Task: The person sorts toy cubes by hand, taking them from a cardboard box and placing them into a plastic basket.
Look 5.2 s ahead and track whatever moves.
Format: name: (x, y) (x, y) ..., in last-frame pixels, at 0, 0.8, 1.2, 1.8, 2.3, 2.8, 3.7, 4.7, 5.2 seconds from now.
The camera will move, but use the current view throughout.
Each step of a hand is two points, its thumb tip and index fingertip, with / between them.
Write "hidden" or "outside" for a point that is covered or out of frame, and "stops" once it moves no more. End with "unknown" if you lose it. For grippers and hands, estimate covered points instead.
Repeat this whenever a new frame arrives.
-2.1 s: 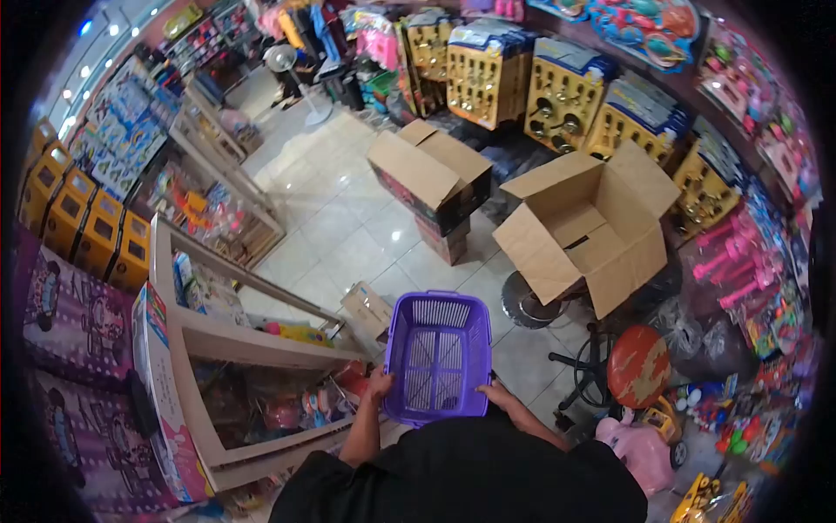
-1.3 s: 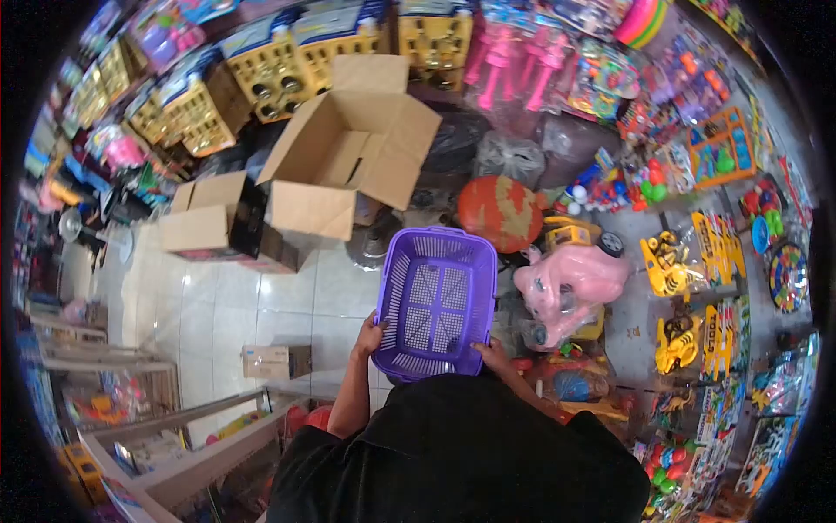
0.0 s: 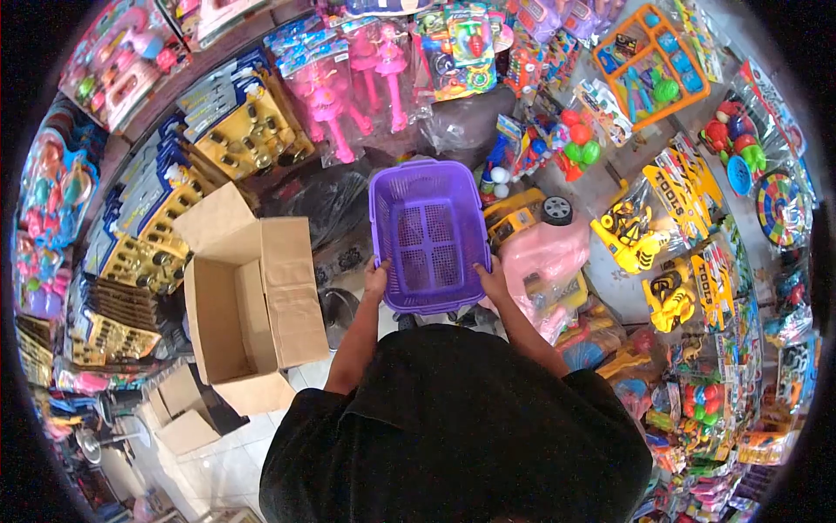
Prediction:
empty plain cardboard box: (248, 303) (248, 303) (248, 303) (248, 303) (249, 306) (255, 307) (278, 449) (281, 508) (292, 501)
left hand: (389, 260)/(389, 255) (370, 264)/(377, 264) (399, 366)/(396, 372) (350, 396)/(351, 392) (212, 381)/(194, 390) (227, 392)/(224, 391) (320, 515)/(314, 515) outside (326, 518)/(324, 519)
right hand: (476, 265)/(481, 254) (500, 279)/(490, 273) (464, 383)/(458, 378) (421, 379)/(421, 379) (289, 310)/(307, 284) (275, 321)/(301, 292) (315, 438)/(287, 421) (276, 490)/(269, 488) (291, 481)/(284, 481)

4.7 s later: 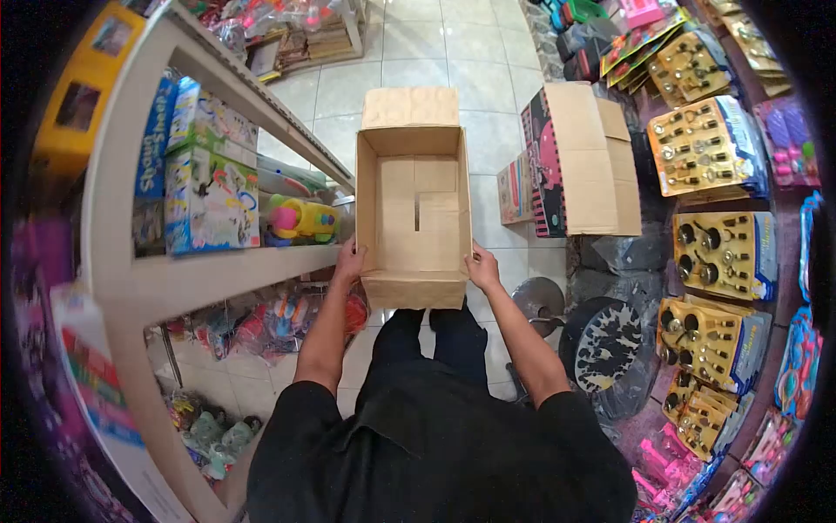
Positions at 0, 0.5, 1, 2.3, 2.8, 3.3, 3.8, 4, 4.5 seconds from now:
empty plain cardboard box: (413, 207) (400, 199) (421, 187) stops
printed cardboard box of toy cubes: (580, 160) (580, 160) (580, 160) (582, 165) (588, 162) (641, 206) (658, 295) (654, 337) (647, 391)
left hand: (362, 242)/(360, 231) (359, 236)/(354, 224) (380, 262)/(368, 254) (575, 157)/(559, 150) (579, 152)/(564, 151) (639, 176)/(625, 173) (671, 267)/(657, 261) (673, 311)/(662, 302) (682, 373)/(680, 361)
right hand: (464, 255)/(467, 237) (440, 236)/(440, 220) (463, 252)/(460, 251) (632, 183)/(629, 177) (636, 186)/(632, 179) (676, 250)/(670, 248) (675, 349)/(670, 345) (659, 397)/(657, 391) (631, 432)/(632, 429)

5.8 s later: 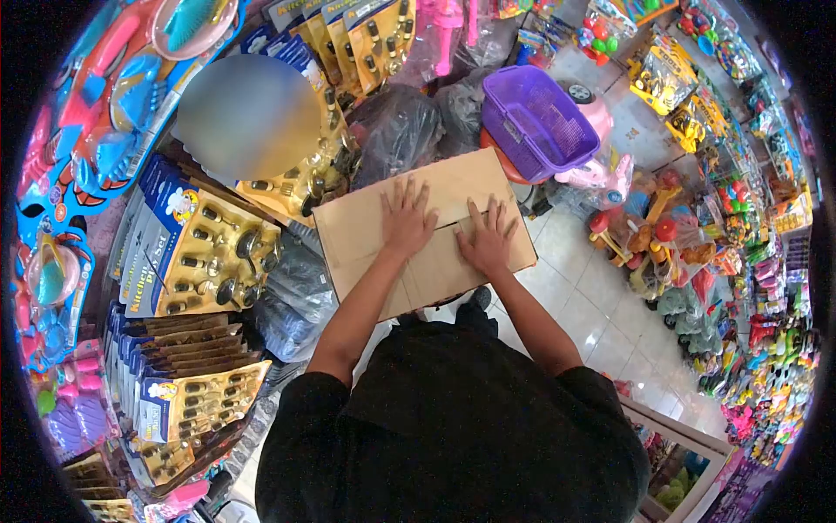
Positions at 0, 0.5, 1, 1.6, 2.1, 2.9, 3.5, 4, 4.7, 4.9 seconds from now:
printed cardboard box of toy cubes: (425, 233) (421, 236) (422, 234) (413, 226) (416, 216) (425, 215) (419, 214) (411, 220) (402, 226) (404, 225)
left hand: (436, 212)/(426, 183) (371, 258)/(336, 220) (320, 222)/(309, 212) (318, 219)/(298, 222) (476, 228)/(470, 216) (535, 247)/(536, 221) (415, 303)/(365, 278) (371, 325)/(339, 303) (355, 318)/(318, 301) (385, 302)/(360, 261)
right hand: (458, 233)/(474, 199) (467, 225)/(483, 188) (488, 168)/(508, 136) (455, 222)/(468, 183) (493, 248)/(495, 219) (538, 242)/(544, 219) (428, 292)/(417, 269) (387, 298)/(375, 283) (440, 258)/(444, 225) (440, 255)/(443, 222)

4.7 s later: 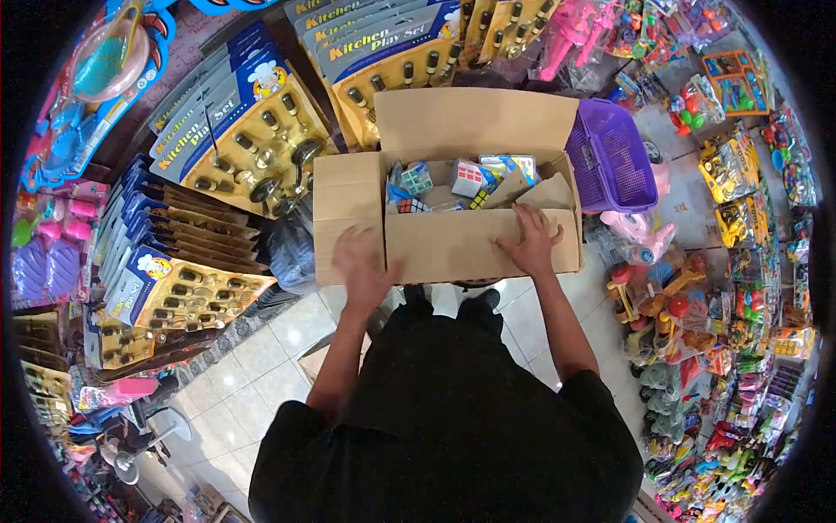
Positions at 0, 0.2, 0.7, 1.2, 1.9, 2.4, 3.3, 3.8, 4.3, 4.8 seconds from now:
printed cardboard box of toy cubes: (468, 196) (469, 196) (478, 216) (471, 210) stops
blue Magic cube pack, green face: hidden hidden (499, 236) (499, 236) (502, 234) (524, 229) (413, 205) (417, 205) (410, 206) (373, 178)
blue Magic cube pack, blue face: (479, 199) (479, 199) (479, 199) (479, 199) (479, 199) (479, 199) (479, 209) (489, 209) (459, 193) (405, 194)
left hand: (399, 262)/(371, 231) (435, 259)/(429, 209) (453, 339)/(466, 285) (452, 299)/(454, 282) (484, 265)/(482, 254) (472, 236)/(474, 231) (403, 201)/(410, 194) (397, 194)/(414, 196) (403, 203)/(416, 196) (384, 208)/(388, 191)
right hand: (498, 239)/(515, 209) (502, 235)/(516, 206) (535, 322)/(538, 296) (513, 295)/(524, 274) (517, 246)/(525, 234) (552, 229)/(547, 226) (484, 223)/(509, 209) (491, 216)/(518, 206) (481, 210)/(483, 194) (449, 218)/(465, 194)

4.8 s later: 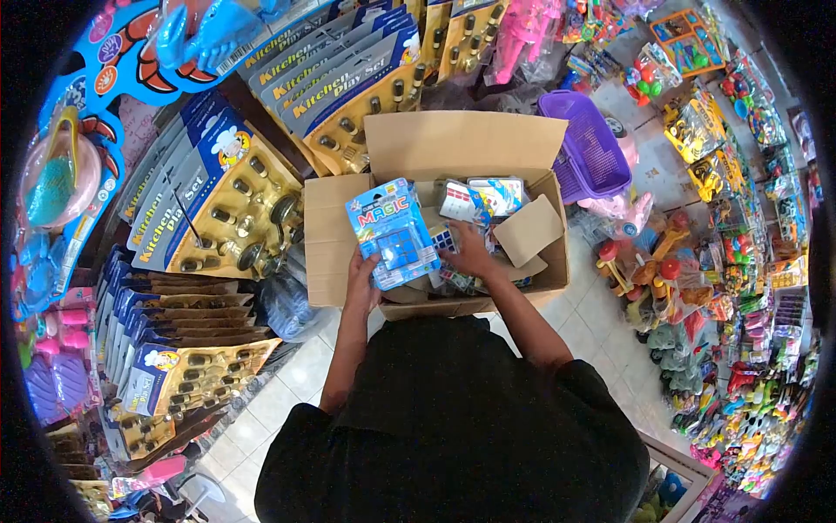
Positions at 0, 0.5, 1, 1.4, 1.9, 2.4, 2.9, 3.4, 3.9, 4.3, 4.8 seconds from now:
blue Magic cube pack, green face: (358, 225) (422, 229) (488, 234) (592, 248) (627, 252) (631, 212) (610, 179) (583, 151) (546, 180) (551, 181) (562, 177)
blue Magic cube pack, blue face: (395, 235) (387, 239) (532, 234) (624, 268) (653, 269) (659, 221) (639, 181) (611, 145) (576, 177) (582, 179) (584, 176)
white cube pack, blue face: (444, 242) (462, 233) (571, 283) (628, 308) (667, 295) (665, 237) (649, 189) (612, 147) (586, 158) (568, 179) (565, 145)
left hand: (378, 256)/(377, 236) (369, 257)/(368, 242) (519, 249)/(507, 225) (614, 282)/(607, 262) (647, 278)/(641, 262) (657, 231)/(647, 214) (639, 189)/(623, 178) (614, 150)/(594, 153) (571, 180)/(547, 179) (572, 179)/(555, 176) (580, 177)/(560, 168)
right hand: (441, 249)/(451, 222) (466, 238)/(476, 209) (605, 261)/(596, 247) (660, 304)/(658, 285) (685, 313)/(683, 300) (684, 247)/(680, 246) (672, 199)/(662, 191) (633, 151)/(618, 150) (600, 155)/(591, 159) (576, 174)/(571, 180) (579, 148)/(576, 141)

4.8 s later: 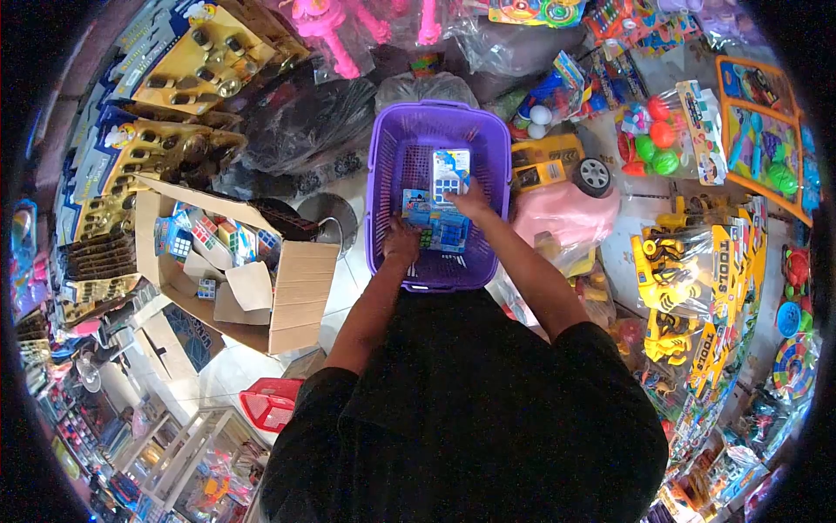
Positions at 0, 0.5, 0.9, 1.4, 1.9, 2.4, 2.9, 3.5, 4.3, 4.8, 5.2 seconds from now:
white cube pack, blue face: (451, 177) (453, 199) stops
blue Magic cube pack, red face: hidden hidden hidden hidden hidden hidden hidden hidden hidden (210, 316) (208, 346)
small cardboard divider sheet: (249, 285) (249, 285) (249, 285) (249, 285) (249, 285) (249, 285) (249, 285) (246, 300) (236, 305) hidden hidden
left hand: (418, 234)/(394, 212) (416, 248)/(409, 222) (424, 241)/(413, 226) (371, 321)/(374, 327) (360, 340)/(361, 338) (336, 380)/(339, 380) (257, 382)/(269, 378) (259, 326)/(233, 300) (179, 348)/(182, 336) (175, 341)/(170, 336) (189, 338)/(180, 318)
right hand: (445, 193)/(457, 179) (449, 221)/(457, 195) (440, 219)/(453, 198) (393, 328)/(386, 325) (395, 328)/(400, 319) (361, 348)/(362, 340) (248, 313)/(246, 304) (239, 286)/(239, 282) (258, 330)/(234, 299) (217, 301)/(211, 299) (197, 324)/(193, 323)

